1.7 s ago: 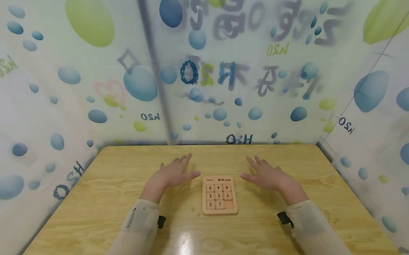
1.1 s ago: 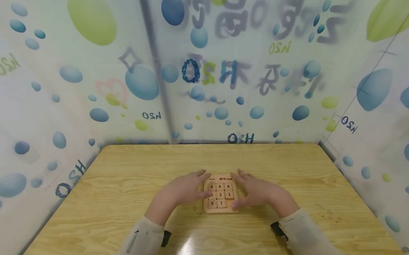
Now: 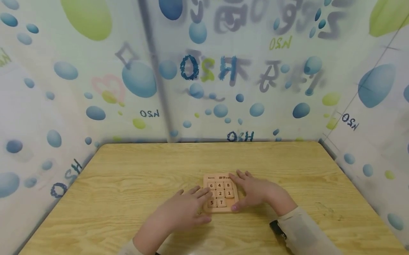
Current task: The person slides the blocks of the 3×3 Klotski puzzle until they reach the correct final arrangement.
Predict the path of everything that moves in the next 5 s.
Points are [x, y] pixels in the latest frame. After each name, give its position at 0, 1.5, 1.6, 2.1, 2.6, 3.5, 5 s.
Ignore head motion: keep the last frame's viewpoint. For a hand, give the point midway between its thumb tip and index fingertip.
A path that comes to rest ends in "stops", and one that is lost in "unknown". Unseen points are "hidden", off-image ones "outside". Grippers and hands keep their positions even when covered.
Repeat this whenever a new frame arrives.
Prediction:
wooden number 2 tile: [220, 193] [220, 193] [220, 194] [219, 196] [220, 202] stops
wooden number 7 tile: [221, 203] [221, 202] [225, 202] [229, 201] stops
left hand: [208, 206] [221, 216] [223, 216] [217, 217] [215, 216] [209, 205] [222, 209]

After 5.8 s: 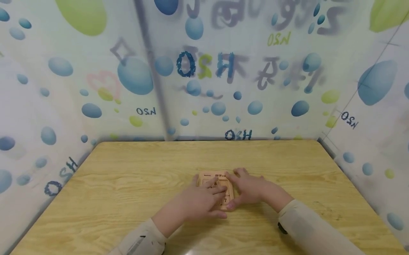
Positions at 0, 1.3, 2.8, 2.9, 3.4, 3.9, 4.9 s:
wooden number 8 tile: [217, 183] [215, 187] hidden hidden hidden [215, 192] [224, 192]
left hand: [224, 201] [216, 200] [223, 196] [226, 196] [223, 203] [212, 207] [207, 201]

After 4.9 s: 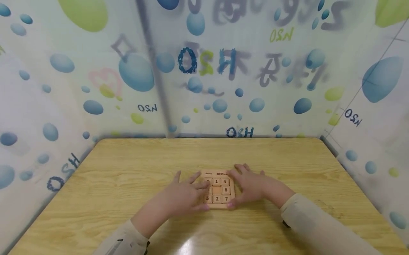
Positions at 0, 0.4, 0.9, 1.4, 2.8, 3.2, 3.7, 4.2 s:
wooden number 3 tile: [208, 191] [216, 190] [217, 181] stops
wooden number 5 tile: [207, 198] [207, 198] [207, 198] [207, 198] [207, 198] [211, 198] [216, 198] [216, 198]
wooden number 6 tile: [208, 182] [208, 185] [208, 189] [207, 189] [207, 189] [207, 189] [207, 189] [207, 198]
left hand: [207, 198] [215, 199] [211, 202] [208, 195] [208, 212] [214, 208] [214, 211] [212, 213]

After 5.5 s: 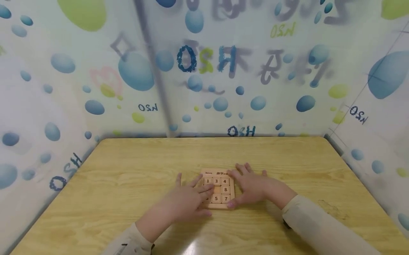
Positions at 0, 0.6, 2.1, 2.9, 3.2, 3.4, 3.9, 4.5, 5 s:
wooden number 2 tile: [208, 190] [209, 188] [209, 188] [209, 188] [209, 188] [213, 187] [215, 180] stops
wooden number 3 tile: [217, 181] [216, 190] [216, 181] [216, 181] [208, 181] stops
wooden number 5 tile: [217, 198] [217, 198] [217, 198] [217, 198] [217, 198] [217, 198] [217, 198] [215, 197] [215, 189]
left hand: [212, 201] [218, 206] [206, 193] [212, 201] [213, 195] [215, 198] [212, 197] [213, 215] [209, 212]

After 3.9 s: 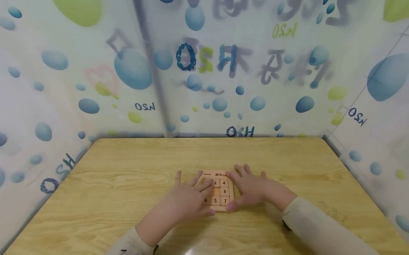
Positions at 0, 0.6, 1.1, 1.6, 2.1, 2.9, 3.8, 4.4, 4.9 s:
wooden number 1 tile: hidden [206, 191] [206, 191] [205, 197] [205, 200] stops
wooden number 2 tile: [215, 183] [215, 183] [215, 183] [215, 183] [215, 183] [214, 183] [206, 183] stops
wooden number 3 tile: [206, 183] [206, 183] [206, 183] [206, 183] [206, 187] hidden [206, 191] stops
wooden number 5 tile: [215, 200] [215, 200] [215, 191] [215, 191] [215, 191] [215, 191] [215, 191] [214, 190] [215, 182]
wooden number 6 tile: [206, 200] [206, 200] [206, 200] [215, 200] stops
left hand: [212, 200] [213, 218] [209, 215] [209, 214] [209, 196] [215, 199] [207, 195] [217, 205] [218, 210]

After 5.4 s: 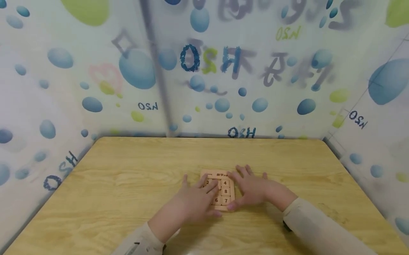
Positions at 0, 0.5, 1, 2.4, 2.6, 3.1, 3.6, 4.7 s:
left hand: [219, 201] [208, 202] [223, 198] [228, 199] [229, 206] [207, 201] [222, 195] [208, 215]

